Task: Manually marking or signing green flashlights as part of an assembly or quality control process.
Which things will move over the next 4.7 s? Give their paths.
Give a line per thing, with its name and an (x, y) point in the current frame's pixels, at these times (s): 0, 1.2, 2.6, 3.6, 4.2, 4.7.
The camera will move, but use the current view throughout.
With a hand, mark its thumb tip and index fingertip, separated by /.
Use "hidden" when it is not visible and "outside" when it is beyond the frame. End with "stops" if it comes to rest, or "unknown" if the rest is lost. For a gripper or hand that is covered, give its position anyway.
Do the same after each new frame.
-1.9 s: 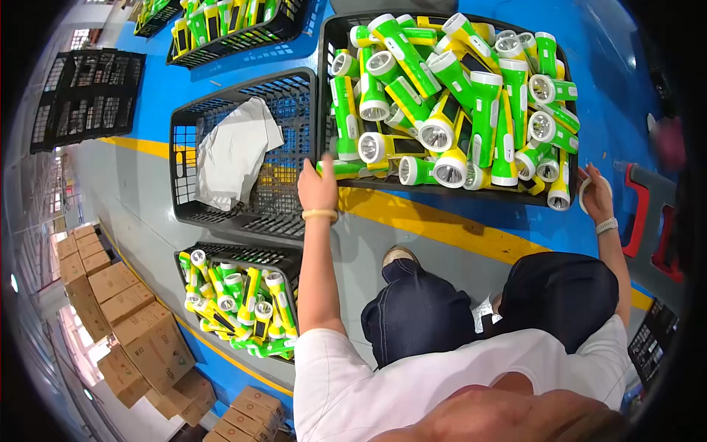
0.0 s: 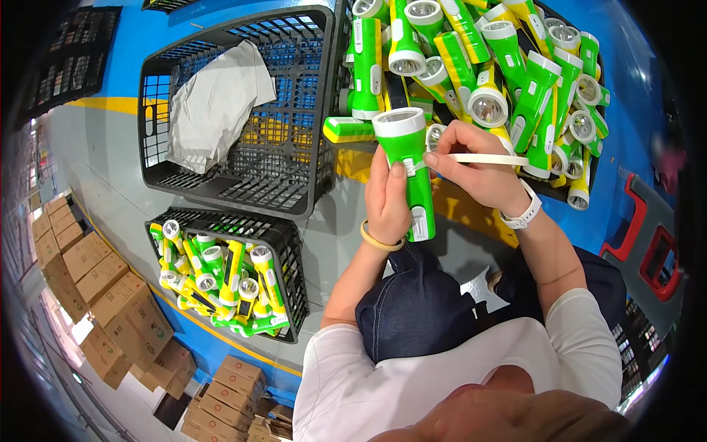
roll of white tape: (488, 159) (467, 181) (498, 175) (498, 158) (499, 148) (497, 150)
green and yellow flashlight: (407, 168) (239, 136) stops
green and yellow flashlight: (353, 129) (365, 158) (411, 146) (268, 154) stops
green and yellow flashlight: (367, 66) (367, 66) (367, 66) (367, 66) (400, 113) (410, 114)
left hand: (399, 162)/(403, 137) (381, 190)/(371, 183) (421, 164)/(390, 115) (334, 97)/(314, 86) (371, 133)/(401, 100) (417, 150)/(396, 103)
right hand: (431, 161)/(443, 160) (440, 155)/(432, 158) (435, 160)/(451, 154) (439, 142)/(446, 142) (439, 153)/(439, 158) (436, 154)/(443, 158)

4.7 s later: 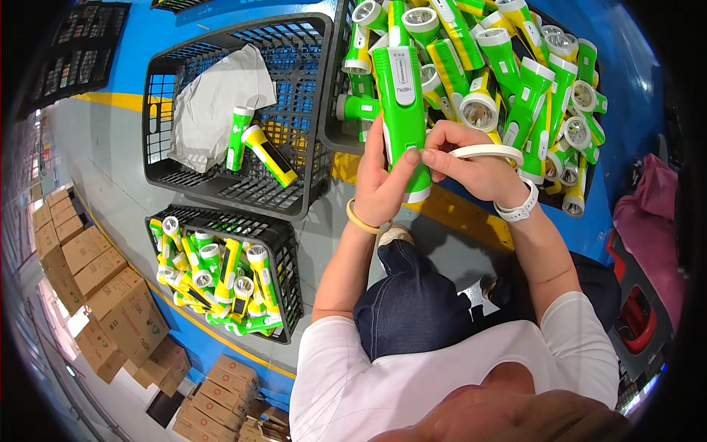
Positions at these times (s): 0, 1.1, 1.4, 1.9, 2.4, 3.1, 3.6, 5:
roll of white tape: (486, 155) (535, 134) (571, 136) (557, 146) (530, 147) (471, 180) (572, 98) (599, 150)
green and yellow flashlight: (402, 119) (283, 142) stops
green and yellow flashlight: (450, 71) (450, 71) (514, 90) (457, 122) (445, 134) (362, 161) (240, 156) (240, 156)
green and yellow flashlight: (527, 104) (527, 104) (527, 104) (527, 104) (527, 104) (527, 104) (527, 116) (518, 136)
left hand: (407, 154)/(389, 108) (389, 113)/(377, 88) (484, 99)/(500, 67) (472, 152)/(450, 89) (440, 132)/(436, 104) (328, 137)/(340, 129) (398, 108)/(382, 83) (512, 114)/(513, 88)
right hand: (424, 158)/(432, 162) (490, 125)/(498, 120) (526, 122)/(534, 120) (512, 134)/(508, 137) (464, 139)/(473, 137) (416, 156)/(426, 161) (527, 89)/(532, 94) (547, 144)/(544, 148)

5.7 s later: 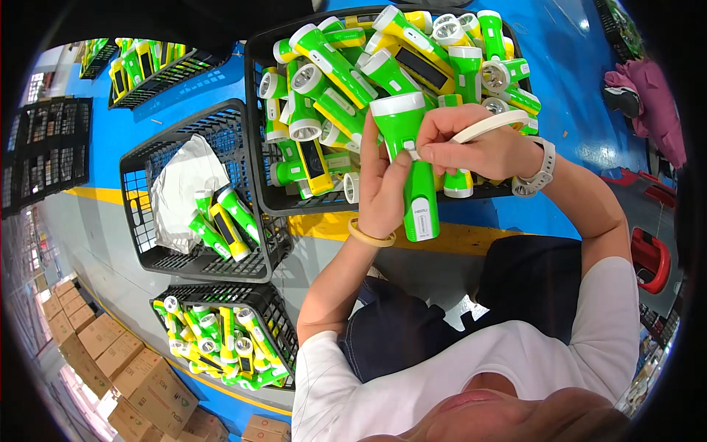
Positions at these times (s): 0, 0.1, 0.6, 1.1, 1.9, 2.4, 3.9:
roll of white tape: (489, 126) (487, 129) (483, 128) (469, 164) (587, 117) (504, 215) (524, 268)
large black plastic crate: (389, 110) (389, 110) (389, 110) (389, 110) (380, 126) (402, 122) (447, 247)
green and yellow flashlight: (409, 162) (406, 164) (397, 169) (375, 175) (291, 213) (265, 226) (265, 226)
left hand: (406, 158)/(369, 112) (399, 155)/(367, 113) (392, 155)/(373, 122) (374, 155)/(373, 140) (300, 189)/(290, 178) (348, 209)/(335, 197) (400, 232)/(364, 196)
right hand: (425, 157)/(430, 158) (423, 159)/(428, 159) (419, 156)/(435, 159) (413, 163)/(411, 162) (582, 88)/(571, 88) (482, 214)/(483, 212) (499, 256)/(489, 254)

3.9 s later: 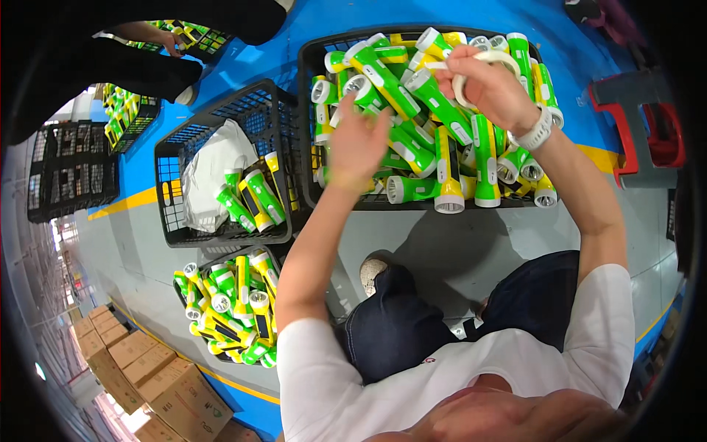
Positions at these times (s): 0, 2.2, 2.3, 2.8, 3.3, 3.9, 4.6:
roll of white tape: (486, 80) (511, 199) (513, 184) (515, 160) (513, 170) (497, 185) (509, 126)
green and yellow flashlight: (382, 80) (331, 164) (254, 184) (269, 217) stops
green and yellow flashlight: hidden (408, 143) (408, 143) (397, 138) (456, 164) (426, 160) (268, 150)
left hand: (381, 119)/(344, 99) (300, 150)/(313, 150) (249, 164)/(245, 169) (404, 136)/(380, 140) (431, 168)/(428, 135) (427, 180)/(414, 148) (447, 112)/(430, 113)
right hand: (451, 71)/(446, 80) (451, 190)/(458, 191) (463, 184)/(473, 183) (466, 157)/(472, 162) (461, 187)/(466, 188) (446, 182)/(451, 179) (472, 100)/(468, 106)

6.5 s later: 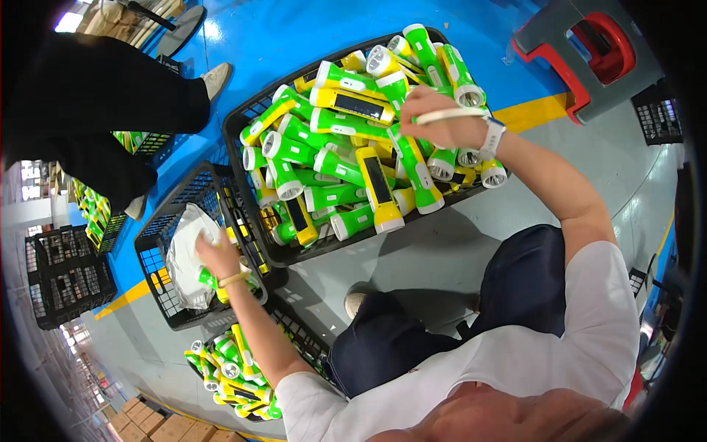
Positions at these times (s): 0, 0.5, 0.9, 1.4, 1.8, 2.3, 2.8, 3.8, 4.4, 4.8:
roll of white tape: (451, 115) (457, 143) (420, 163) (421, 174) (420, 175) (428, 181) (428, 168) (410, 174) (436, 175) (436, 157)
green and yellow flashlight: (219, 263) (200, 245) (200, 245) (200, 245) (200, 245) (200, 245) (200, 245) (200, 245) hidden hidden
green and yellow flashlight: (349, 125) (345, 192) (361, 194) (329, 192) (330, 194) (194, 269) (212, 243) (212, 243) hidden hidden
green and yellow flashlight: (283, 176) (283, 176) (283, 176) (283, 176) (283, 176) (283, 176) (282, 169) (307, 205) (203, 253) (203, 213)
left hand: (222, 236)/(204, 240) (341, 199)/(352, 172) (375, 216)/(363, 177) (344, 211)/(338, 179) (354, 208)/(344, 184) (214, 261)/(208, 265) (280, 172)/(278, 170) (334, 219)/(341, 193) (219, 239)/(211, 243) (364, 158)/(363, 178)
right hand: (406, 131)/(410, 123) (406, 156)/(406, 159) (369, 184)/(366, 190) (369, 210)/(376, 204) (368, 208)/(380, 195) (383, 195)/(387, 190) (381, 193)/(386, 191) (357, 206)/(367, 193) (388, 186)/(397, 180) (383, 170)/(393, 166)

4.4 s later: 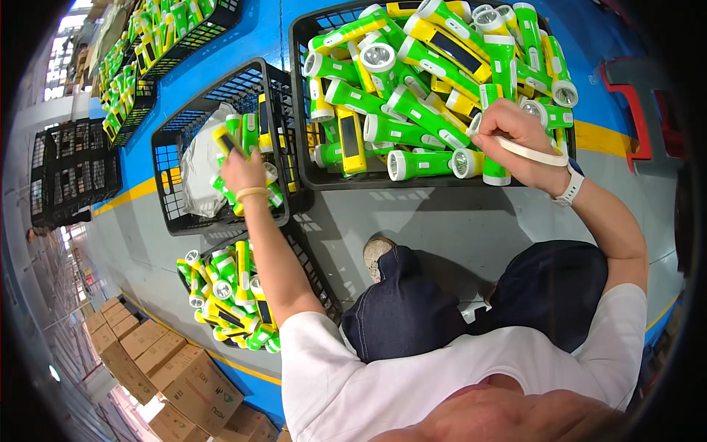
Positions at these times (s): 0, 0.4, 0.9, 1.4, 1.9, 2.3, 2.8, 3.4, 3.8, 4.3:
roll of white tape: (531, 151) (534, 134) (536, 133) (530, 147) (513, 191) (524, 141) (525, 139) (530, 124) (527, 130) (515, 118)
green and yellow flashlight: (234, 152) (250, 105) stops
green and yellow flashlight: (428, 116) (431, 110) (456, 132) (488, 135) (373, 135) (265, 182) stops
green and yellow flashlight: (402, 133) (402, 133) (402, 133) (402, 133) (402, 133) (402, 133) (440, 121) (451, 145) (452, 143) (439, 145)
left hand: (253, 143)/(243, 146) (440, 106)/(429, 126) (459, 132)/(446, 106) (452, 130)/(448, 108) (329, 116)/(348, 116) (315, 136)/(301, 125) (420, 135)/(410, 83) (457, 155)/(444, 106) (435, 137)/(439, 105) (426, 127)/(441, 118)
right hand: (480, 140)/(491, 139) (479, 123)/(488, 124) (484, 129)/(482, 133) (472, 141)/(485, 137) (446, 171)/(455, 172) (473, 139)/(483, 137) (481, 174)/(486, 165) (467, 139)/(474, 140) (463, 141)/(473, 140) (461, 128)/(467, 129)

